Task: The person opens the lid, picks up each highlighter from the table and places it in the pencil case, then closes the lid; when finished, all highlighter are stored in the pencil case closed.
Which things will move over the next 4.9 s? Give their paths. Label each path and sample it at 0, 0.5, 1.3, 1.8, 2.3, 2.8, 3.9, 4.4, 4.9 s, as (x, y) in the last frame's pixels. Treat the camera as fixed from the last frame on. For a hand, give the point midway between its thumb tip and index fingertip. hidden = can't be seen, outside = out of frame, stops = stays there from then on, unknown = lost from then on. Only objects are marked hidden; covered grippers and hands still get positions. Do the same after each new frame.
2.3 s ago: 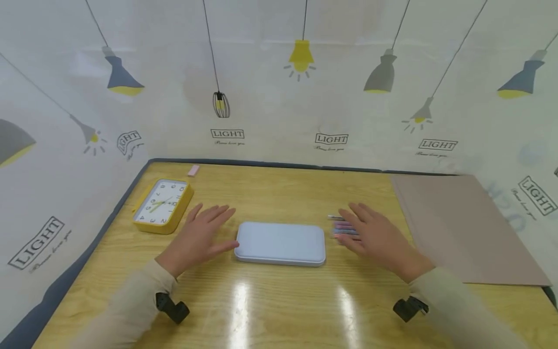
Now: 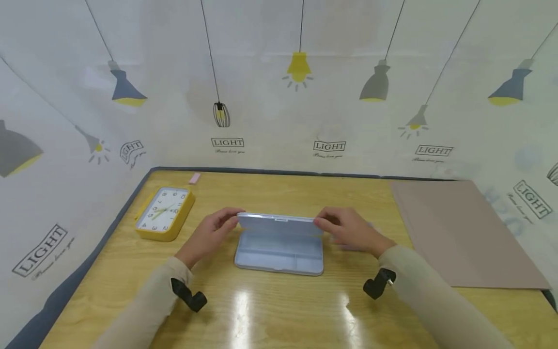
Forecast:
gray highlighter: (345, 222) (345, 222) (345, 222) (347, 222) (355, 213) (317, 227) (288, 252) stops
right hand: (314, 222) (330, 210) (356, 219) (354, 219) (359, 214) (329, 228) (295, 247) (312, 234) (355, 212)

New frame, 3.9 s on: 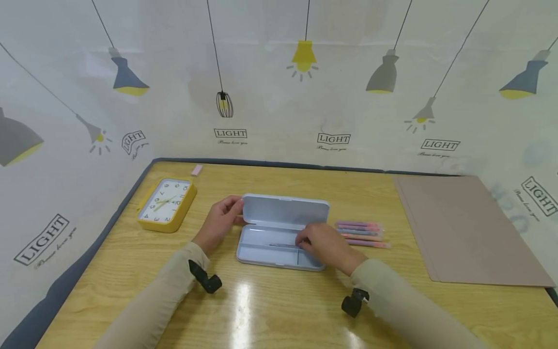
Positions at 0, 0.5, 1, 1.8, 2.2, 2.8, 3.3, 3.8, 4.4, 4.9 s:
pink highlighter: (357, 224) (357, 224) (357, 224) (357, 224) (356, 222) (363, 209) (333, 214) (296, 235) (288, 241) (288, 242)
right hand: (297, 241) (315, 228) (359, 207) (360, 219) (360, 219) (368, 209) (343, 214) (307, 234) (295, 237) (297, 238)

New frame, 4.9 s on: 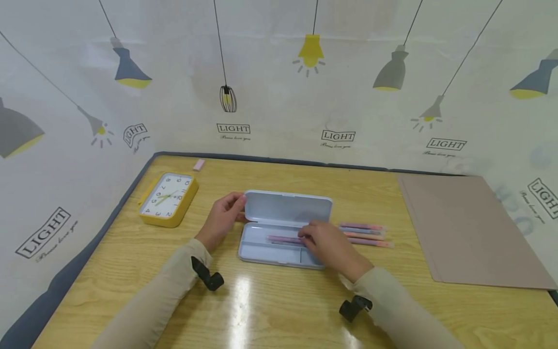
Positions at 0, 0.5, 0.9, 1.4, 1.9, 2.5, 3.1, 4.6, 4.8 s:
pink highlighter: (361, 226) (361, 226) (361, 226) (361, 226) (361, 226) (359, 225) (361, 220) (290, 237) (291, 233)
right hand: (300, 236) (316, 233) (348, 223) (365, 222) (363, 223) (364, 222) (365, 221) (298, 238) (299, 236)

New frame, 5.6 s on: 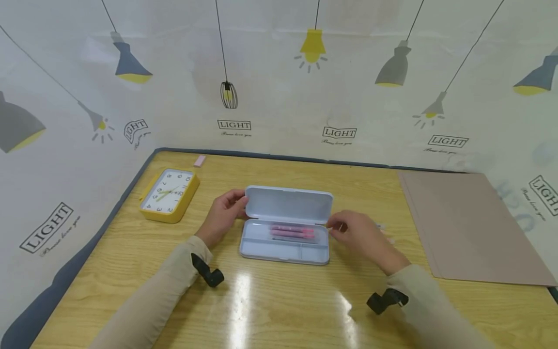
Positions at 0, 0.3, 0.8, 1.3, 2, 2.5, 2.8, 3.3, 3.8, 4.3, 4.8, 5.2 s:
blue highlighter: (358, 226) (358, 226) (358, 226) (358, 226) (360, 224) (365, 221) (361, 224) (329, 230) (300, 232) (292, 237) stops
right hand: (328, 227) (347, 222) (365, 217) (365, 220) (364, 220) (369, 220) (364, 222) (338, 227) (314, 230) (301, 232) (301, 231) (306, 231)

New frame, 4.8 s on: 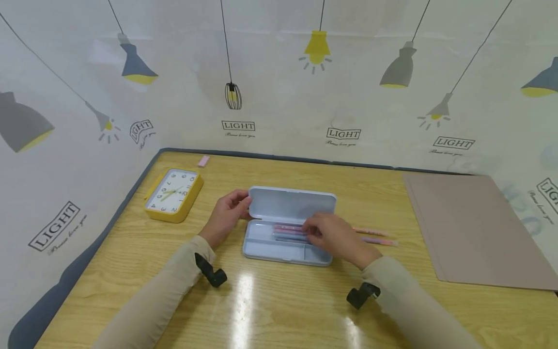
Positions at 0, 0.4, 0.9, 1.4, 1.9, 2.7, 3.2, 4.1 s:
orange highlighter: (368, 232) (368, 232) (368, 232) (368, 232) (368, 232) (361, 228) (352, 230) (284, 245)
right hand: (304, 232) (309, 232) (340, 228) (361, 221) (365, 226) (366, 226) (358, 230) (295, 242)

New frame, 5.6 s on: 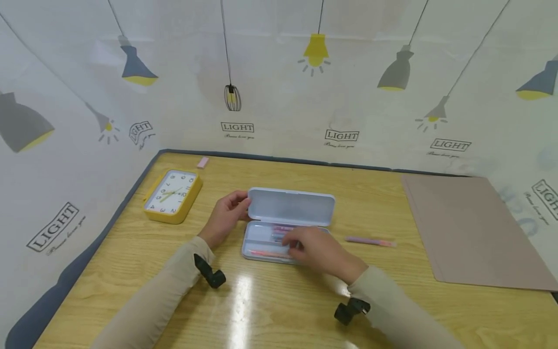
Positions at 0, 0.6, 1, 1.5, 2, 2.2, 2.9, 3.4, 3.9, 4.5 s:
purple highlighter: (371, 241) (371, 241) (371, 241) (371, 241) (369, 241) (369, 240) (344, 239) (307, 242) (285, 249) (272, 250)
right hand: (287, 245) (328, 231) (361, 229) (371, 236) (371, 237) (371, 237) (348, 237) (314, 239) (295, 242) (283, 246)

